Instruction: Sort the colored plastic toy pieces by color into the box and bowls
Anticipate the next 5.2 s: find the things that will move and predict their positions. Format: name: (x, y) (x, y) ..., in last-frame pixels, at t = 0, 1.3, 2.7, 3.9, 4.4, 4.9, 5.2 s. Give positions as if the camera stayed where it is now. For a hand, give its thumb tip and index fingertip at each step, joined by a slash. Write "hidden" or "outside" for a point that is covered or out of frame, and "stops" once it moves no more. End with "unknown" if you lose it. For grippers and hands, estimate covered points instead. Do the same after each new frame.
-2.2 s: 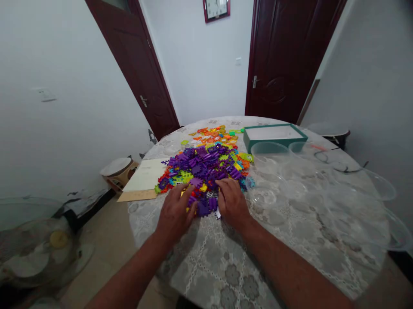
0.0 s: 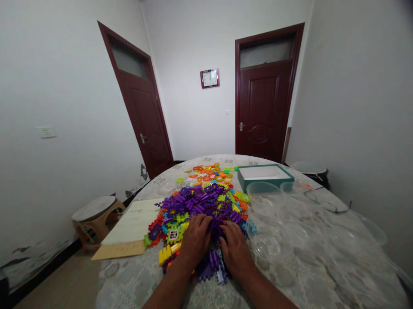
bunch of purple toy pieces: hidden (215, 232) (214, 238) (216, 242) (216, 238) (219, 238) (220, 239)
left hand: (206, 229)/(213, 219) (200, 221)/(203, 217) (204, 222)/(213, 227) outside outside outside (216, 304)/(227, 284)

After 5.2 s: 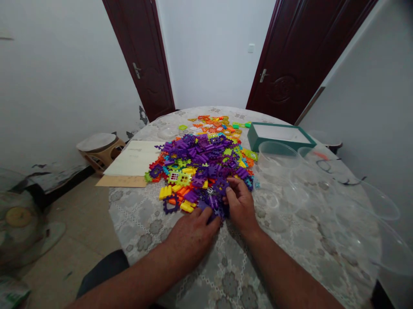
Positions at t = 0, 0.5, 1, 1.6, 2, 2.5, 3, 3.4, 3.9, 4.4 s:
bunch of purple toy pieces: (220, 188) (219, 189) (216, 182) (211, 180) (205, 182) (191, 177) (189, 179) (191, 180) stops
left hand: (210, 234)/(221, 222) (207, 216)/(212, 213) (203, 181)/(207, 179) (198, 176)/(201, 175) (208, 184)/(208, 175) (190, 179)/(191, 165) (186, 182)/(188, 166) (189, 182)/(190, 168) (190, 184)/(191, 170) (192, 186)/(194, 170)
right hand: (227, 188)/(227, 181) (226, 189)/(227, 182) (224, 190)/(226, 184) (227, 189)/(231, 182) (215, 185)/(216, 177) (227, 206)/(225, 197) (224, 214)/(226, 207) (221, 220)/(216, 207) (222, 210)/(219, 208) (230, 194)/(230, 187)

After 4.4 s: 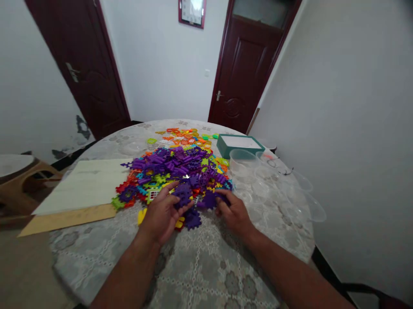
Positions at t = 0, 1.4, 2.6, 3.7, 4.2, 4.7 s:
bunch of purple toy pieces: (183, 194) (187, 200) (201, 197) (234, 143) hidden hidden
left hand: (182, 199)/(180, 183) (190, 207)/(189, 186) (198, 202)/(198, 192) (157, 195)/(162, 186) (186, 223)/(190, 213) (194, 232)/(194, 218)
right hand: (217, 199)/(214, 193) (198, 203)/(191, 189) (203, 195)/(205, 194) (234, 138)/(236, 136) (211, 180)/(208, 177) (206, 214)/(202, 207)

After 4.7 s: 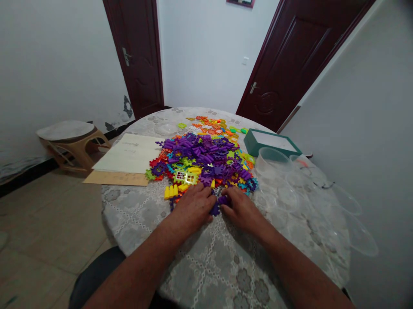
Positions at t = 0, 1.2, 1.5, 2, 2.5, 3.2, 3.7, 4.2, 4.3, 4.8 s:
bunch of purple toy pieces: (219, 203) (235, 183) (234, 185) (229, 187) (228, 190) (222, 194) (253, 169) (268, 136) (264, 138) (262, 137)
left hand: (210, 218)/(213, 205) (211, 199)/(213, 198) (210, 194)/(212, 193) (207, 191)/(212, 188) (203, 197)/(203, 196) (215, 191)/(217, 194) (191, 187)/(198, 185) (176, 187)/(182, 180) stops
right hand: (225, 204)/(222, 197) (236, 183)/(237, 177) (234, 186)/(235, 181) (231, 189)/(232, 181) (228, 193)/(228, 187) (225, 199)/(224, 190) (252, 173)/(251, 167) (266, 138)/(268, 133) (265, 139)/(267, 134) (263, 138)/(264, 134)

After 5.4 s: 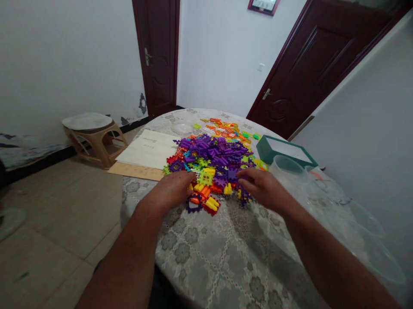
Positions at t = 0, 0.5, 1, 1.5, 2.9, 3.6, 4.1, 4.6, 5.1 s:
yellow toy pieces: (212, 203) (217, 202) (217, 202) (218, 202) (226, 197) (224, 192) (231, 190) (289, 160) (284, 175)
left hand: (190, 190)/(196, 186) (194, 194)/(199, 189) (201, 192)/(201, 189) (201, 191)/(199, 190) (179, 197)/(184, 190) (211, 192)/(220, 184) (221, 189)/(233, 182) (206, 181)/(211, 176) (195, 184)/(199, 179)
right hand: (240, 180)/(236, 179) (219, 208)/(214, 203) (221, 206)/(218, 203) (222, 207)/(216, 203) (231, 198)/(228, 195) (232, 197)/(229, 192) (234, 193)/(234, 186) (284, 164)/(283, 157) (286, 166)/(284, 163)

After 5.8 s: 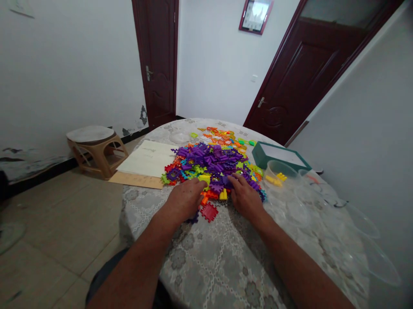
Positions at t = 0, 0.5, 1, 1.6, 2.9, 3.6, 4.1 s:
bunch of purple toy pieces: (226, 181) (227, 184) (224, 187) (231, 184) (234, 184) (224, 188) (269, 149)
left hand: (200, 194)/(206, 189) (209, 189)/(212, 182) (205, 182)/(206, 184) (202, 179)/(202, 181) (206, 188)/(209, 189) (213, 186)/(219, 180) (213, 197)/(221, 189)
right hand: (234, 189)/(227, 177) (234, 187)/(229, 181) (229, 190)/(226, 180) (231, 189)/(231, 180) (233, 188)/(234, 180) (226, 195)/(226, 183) (269, 153)/(269, 147)

